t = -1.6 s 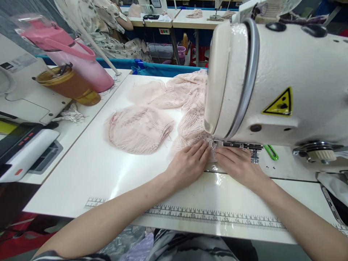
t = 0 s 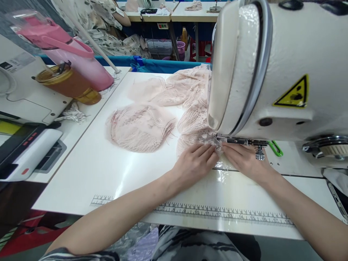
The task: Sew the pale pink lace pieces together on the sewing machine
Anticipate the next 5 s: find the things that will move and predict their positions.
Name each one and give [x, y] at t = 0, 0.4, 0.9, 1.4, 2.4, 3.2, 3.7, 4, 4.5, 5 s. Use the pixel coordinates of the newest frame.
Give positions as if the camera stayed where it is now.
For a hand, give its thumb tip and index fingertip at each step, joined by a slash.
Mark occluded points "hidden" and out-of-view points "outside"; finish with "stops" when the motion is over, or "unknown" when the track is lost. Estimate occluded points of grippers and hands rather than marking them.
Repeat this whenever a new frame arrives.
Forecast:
left hand: [214, 156]/[216, 154] [212, 154]/[212, 151] [211, 159]/[207, 148] [218, 166]/[206, 169] [211, 171]/[220, 150] [211, 168]/[219, 147] [213, 166]/[219, 145] [210, 165]/[220, 146] [210, 163]/[221, 145] [212, 161]/[222, 151]
right hand: [229, 150]/[224, 150] [229, 154]/[218, 153] [221, 160]/[220, 160] [221, 169]/[222, 173] [221, 170]/[215, 171] [220, 169]/[215, 171] [224, 166]/[217, 168] [229, 161]/[220, 164] [233, 157]/[224, 159] [233, 153]/[223, 155]

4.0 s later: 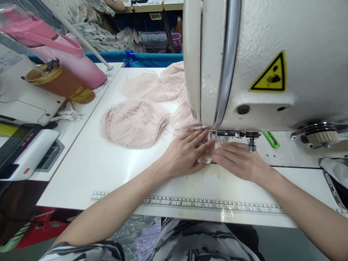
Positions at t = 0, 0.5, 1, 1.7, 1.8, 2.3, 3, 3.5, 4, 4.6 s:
pale pink lace piece: [187, 122] [187, 121] [188, 120] [187, 119] [187, 118] [187, 118] [188, 119] [188, 116] stops
left hand: [205, 159]/[215, 140] [205, 157]/[216, 139] [207, 155]/[216, 145] [203, 150]/[209, 144] [202, 149]/[208, 142] [205, 150]/[209, 140] [210, 151]/[212, 139] [208, 148]/[210, 137] stops
right hand: [223, 154]/[214, 158] [226, 150]/[218, 153] [227, 147]/[217, 149] [218, 150]/[210, 151] [219, 149]/[211, 149] [224, 147]/[213, 147] [221, 140]/[216, 138] [219, 149]/[214, 141] [218, 150]/[214, 142] [217, 150]/[213, 139]

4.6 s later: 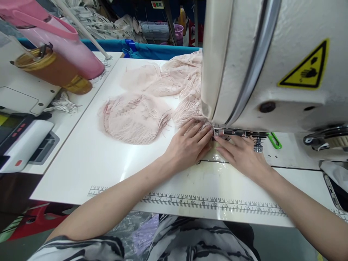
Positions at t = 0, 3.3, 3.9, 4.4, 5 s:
pale pink lace piece: [136, 118] [166, 213] [204, 173] [201, 147] [200, 145]
left hand: [211, 146]/[213, 134] [191, 144]/[186, 143] [214, 157]/[216, 148] [215, 152]/[219, 139] [214, 150]/[217, 140]
right hand: [219, 149]/[216, 137] [233, 136]/[232, 136] [232, 146]/[221, 144] [227, 143]/[218, 137] [229, 143]/[218, 136]

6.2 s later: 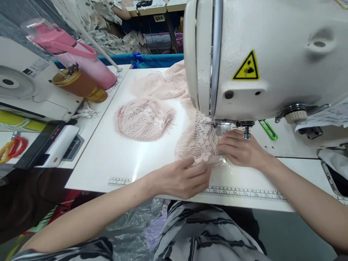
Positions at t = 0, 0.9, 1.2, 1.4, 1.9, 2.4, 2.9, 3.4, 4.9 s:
pale pink lace piece: [200, 139] [199, 135] [198, 134] [197, 134] [198, 131] [198, 130] [198, 129] [197, 127] [195, 124]
left hand: [206, 180]/[205, 176] [216, 160]/[209, 159] [212, 155]/[207, 156] [208, 152]/[205, 156] [210, 152]/[212, 146] [212, 158]/[214, 137] [217, 157]/[217, 138] [214, 153]/[217, 137] [208, 146]/[212, 133]
right hand: [228, 145]/[221, 150] [224, 154]/[221, 152] [223, 154]/[217, 155] [221, 154]/[214, 152] [220, 152]/[214, 153] [220, 150]/[214, 151] [223, 147]/[216, 146] [222, 147]/[215, 145] [223, 141]/[213, 139]

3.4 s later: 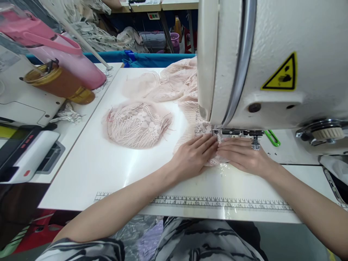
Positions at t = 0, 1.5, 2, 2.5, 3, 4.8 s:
pale pink lace piece: [198, 133] [196, 130] [195, 128] [194, 128] [195, 126] [192, 127]
left hand: [217, 162]/[219, 144] [210, 153]/[213, 139] [212, 152]/[217, 139] [205, 150]/[213, 143] [201, 149]/[208, 141] [205, 151]/[215, 140]
right hand: [225, 155]/[218, 153] [226, 148]/[215, 146] unknown

